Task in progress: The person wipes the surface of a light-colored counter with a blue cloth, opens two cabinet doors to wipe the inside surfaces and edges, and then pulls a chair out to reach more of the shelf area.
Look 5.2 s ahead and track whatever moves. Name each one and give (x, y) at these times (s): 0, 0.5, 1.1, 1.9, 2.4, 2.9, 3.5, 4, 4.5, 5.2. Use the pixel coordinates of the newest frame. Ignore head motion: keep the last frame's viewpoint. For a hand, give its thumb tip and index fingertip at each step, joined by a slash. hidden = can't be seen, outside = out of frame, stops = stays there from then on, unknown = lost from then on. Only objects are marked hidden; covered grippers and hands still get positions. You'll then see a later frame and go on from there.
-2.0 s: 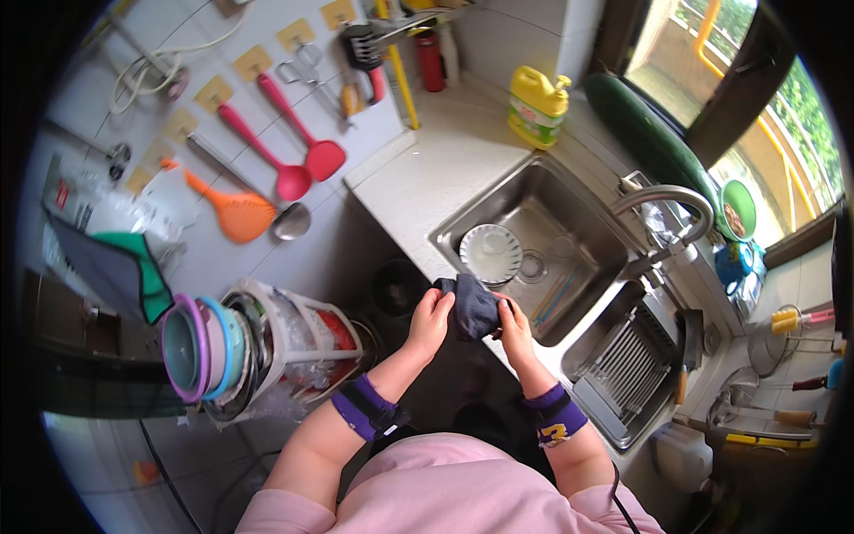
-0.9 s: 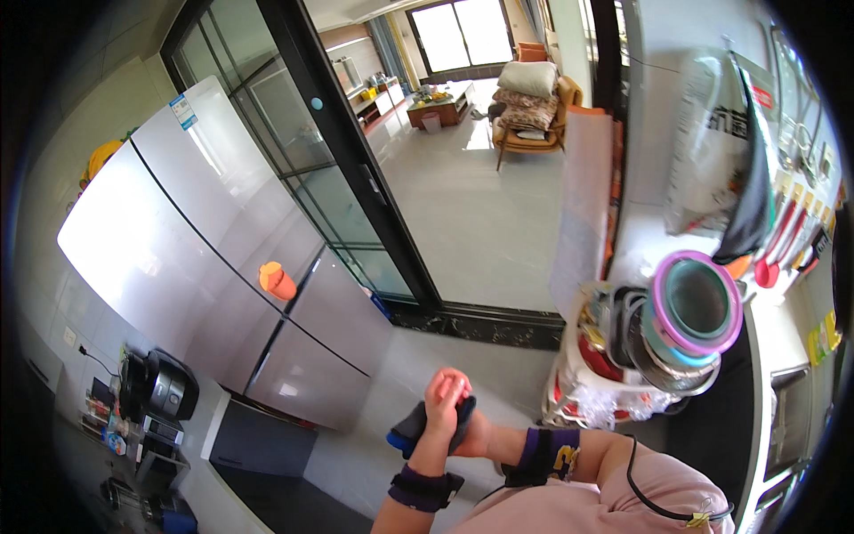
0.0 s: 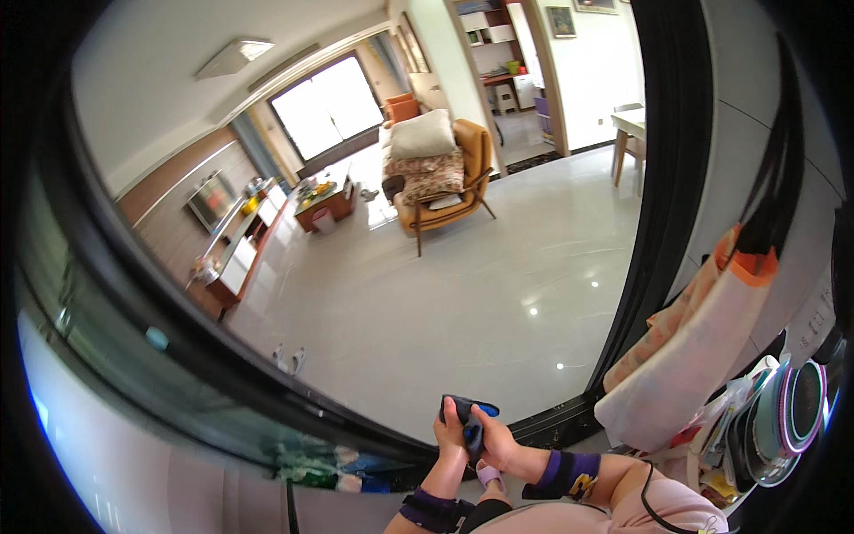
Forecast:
dark gray and blue cloth: (470, 421) (492, 314) (545, 201) (651, 160) (686, 148) (724, 157) (742, 155) (748, 150) (758, 153) (766, 151)
left hand: (444, 399)/(462, 407) (492, 296)/(490, 302) (539, 197)/(536, 196) (646, 147)/(650, 147) (685, 137)/(687, 138) (722, 150)/(726, 151) (738, 149)/(742, 151) (743, 146)/(746, 148) (754, 149)/(757, 150) (763, 146)/(766, 148)
right hand: (474, 408)/(458, 414) (501, 292)/(491, 296) (554, 193)/(549, 195) (655, 168)/(660, 172) (687, 153)/(691, 155) (726, 161)/(729, 164) (745, 157)/(746, 159) (750, 150)/(751, 151) (760, 155)/(761, 157) (768, 154)/(769, 155)

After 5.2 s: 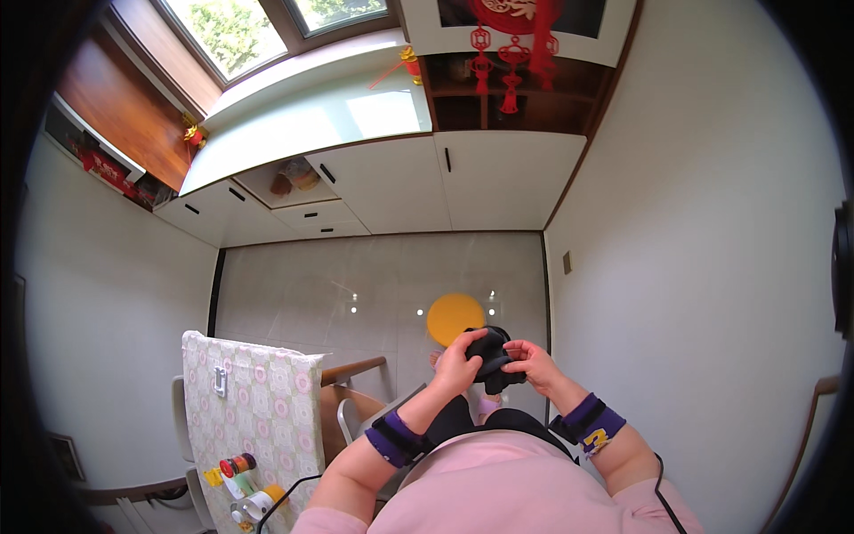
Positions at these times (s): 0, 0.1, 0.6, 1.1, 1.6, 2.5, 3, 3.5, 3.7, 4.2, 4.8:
dark gray and blue cloth: (491, 358) (474, 339) (399, 259) (389, 225) (394, 119) (357, 132) (411, 121) (402, 132) (409, 125) (362, 133) (362, 111)
left hand: (474, 360)/(485, 332) (452, 342)/(459, 311) (365, 267)/(370, 240) (353, 231)/(356, 208) (387, 136)/(384, 118) (353, 160)/(338, 142) (404, 156)/(397, 131) (400, 172)/(388, 145) (411, 163)/(398, 137) (345, 156)/(349, 149) (337, 132)/(341, 122)
right hand: (505, 369)/(505, 348) (495, 353)/(494, 332) (436, 265)/(436, 260) (421, 209)/(421, 212) (399, 110)/(408, 102) (343, 142)/(349, 124) (404, 132)/(414, 111) (395, 149)/(399, 129) (403, 138)/(410, 120) (354, 132)/(348, 126) (353, 110)/(361, 96)

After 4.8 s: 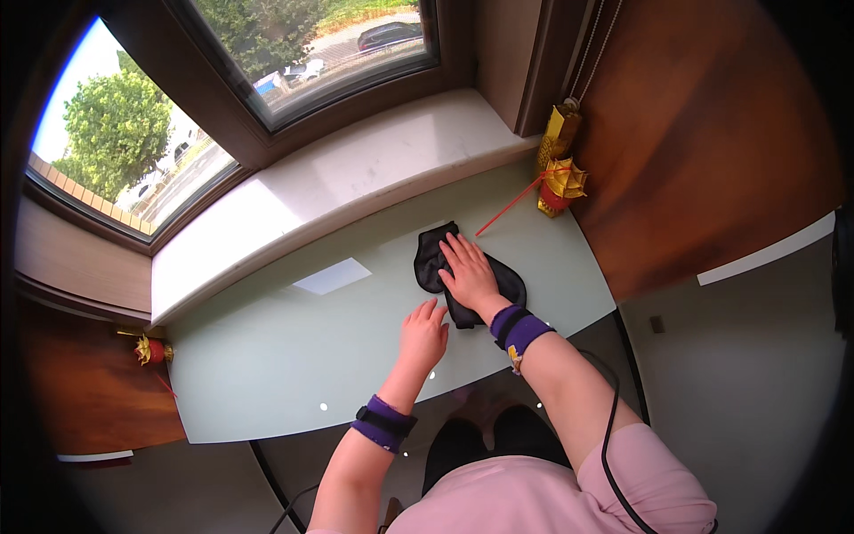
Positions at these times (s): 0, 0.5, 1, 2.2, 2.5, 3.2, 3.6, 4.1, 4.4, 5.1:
dark gray and blue cloth: (463, 275) (450, 353) (408, 357) (375, 379) (481, 330) (501, 328) (502, 322) (309, 384) (294, 394) (398, 313)
left hand: (445, 327)/(444, 308) (425, 400)/(424, 387) (382, 409)/(378, 395) (360, 410)/(357, 399) (377, 423)/(378, 414) (457, 408)/(445, 381) (468, 413)/(460, 386) (326, 441)/(303, 421) (317, 444)/(285, 423) (389, 409)/(375, 379)
right hand: (442, 274)/(445, 244) (444, 357)/(429, 339) (386, 359)/(386, 327) (362, 387)/(345, 358) (468, 323)/(479, 295) (484, 328)/(494, 296) (485, 324)/(499, 294) (294, 390)/(286, 363) (283, 406)/(272, 379) (386, 302)/(390, 272)

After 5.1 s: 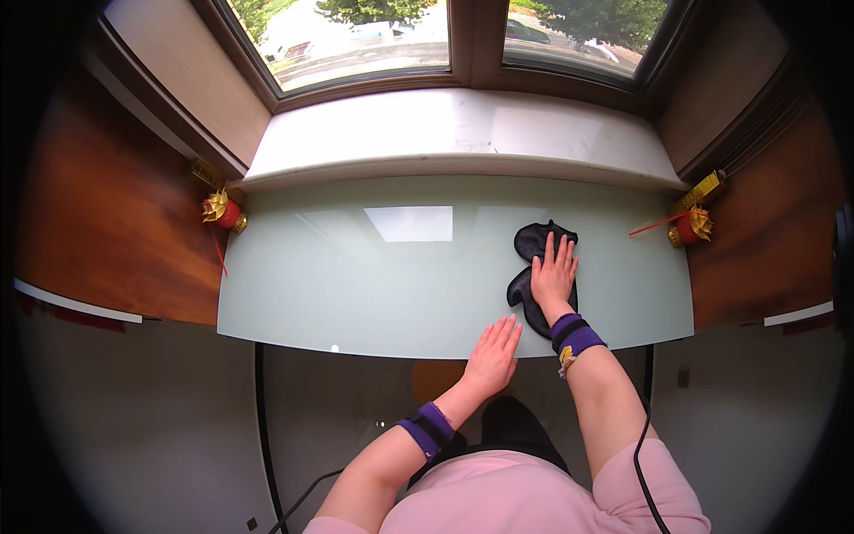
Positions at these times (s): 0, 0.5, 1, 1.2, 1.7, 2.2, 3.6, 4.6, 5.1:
dark gray and blue cloth: (544, 274) (456, 233) (355, 274) (354, 298) (427, 310) (278, 312) (265, 306) (248, 309) (295, 310)
left hand: (513, 360)/(518, 325) (477, 308)/(463, 277) (386, 343)/(372, 317) (377, 362)/(367, 335) (407, 380)/(404, 347) (297, 375)/(283, 351) (289, 345)/(281, 333) (243, 349)/(243, 339) (265, 366)/(258, 350)
right hand: (536, 260)/(553, 234) (434, 232)/(442, 204) (334, 287)/(330, 256) (337, 306)/(332, 278) (414, 312)/(430, 287) (266, 329)/(262, 303) (266, 317)/(255, 296) (238, 321)/(238, 298) unknown

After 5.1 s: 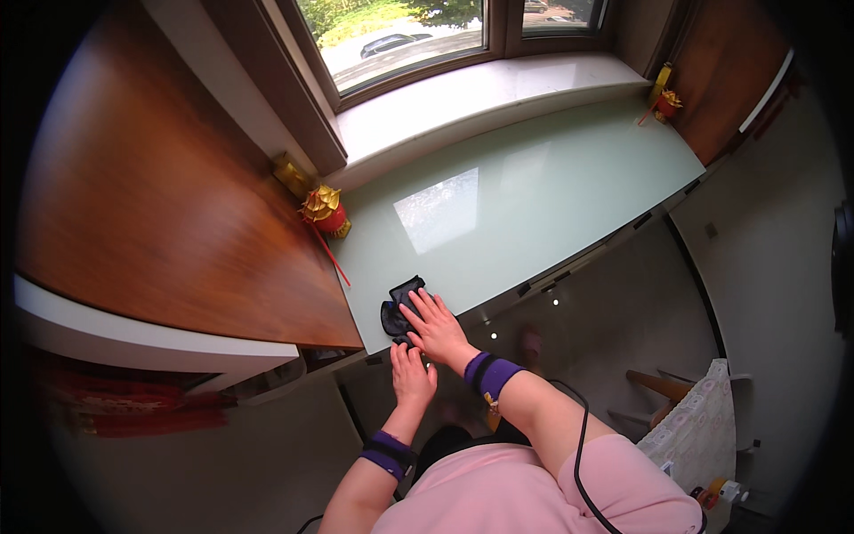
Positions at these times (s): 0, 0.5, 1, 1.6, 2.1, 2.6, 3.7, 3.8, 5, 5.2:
dark gray and blue cloth: (447, 282) (507, 248) (615, 188) (619, 191) (483, 248) (386, 300) (402, 292) (397, 295) (383, 330) (377, 360)
left hand: (432, 368)/(419, 353) (512, 301)/(505, 278) (611, 222)/(611, 205) (606, 235)/(606, 214) (491, 312)/(482, 288) (409, 353)/(393, 335) (413, 346)/(408, 325) (409, 349)/(403, 327) (397, 393)/(396, 385) (401, 413)/(401, 406)

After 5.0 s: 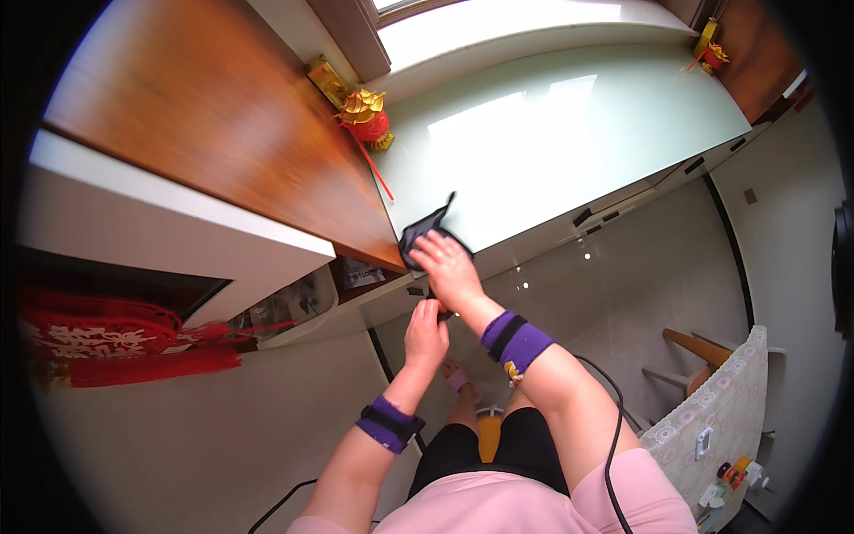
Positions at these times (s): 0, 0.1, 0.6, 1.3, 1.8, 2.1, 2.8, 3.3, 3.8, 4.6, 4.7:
dark gray and blue cloth: (431, 246) (423, 280) (468, 227) (576, 174) (443, 244) (421, 335) (448, 305) (461, 315) (446, 350) (384, 401) (364, 417)
white cabinet door with black handle: hidden hidden hidden hidden hidden (369, 305) (358, 300) (365, 323) (379, 356) (369, 397) (372, 400)
left hand: (443, 321)/(443, 310) (446, 345)/(448, 336) (464, 276)/(462, 243) (565, 223)/(565, 193) (435, 283)/(442, 267) (428, 347)/(425, 332) (433, 301)/(414, 289) (433, 313)/(417, 302) (434, 367)/(423, 357) (410, 415)/(408, 417) (409, 419)/(407, 420)
right hand: (436, 266)/(421, 250) (437, 299)/(429, 295) (468, 246)/(460, 222) (574, 189)/(573, 167) (448, 259)/(440, 246) (438, 324)/(430, 319) (458, 297)/(448, 292) (474, 307)/(463, 296) (449, 343)/(440, 334) (392, 407)/(376, 405) (366, 414)/(351, 412)

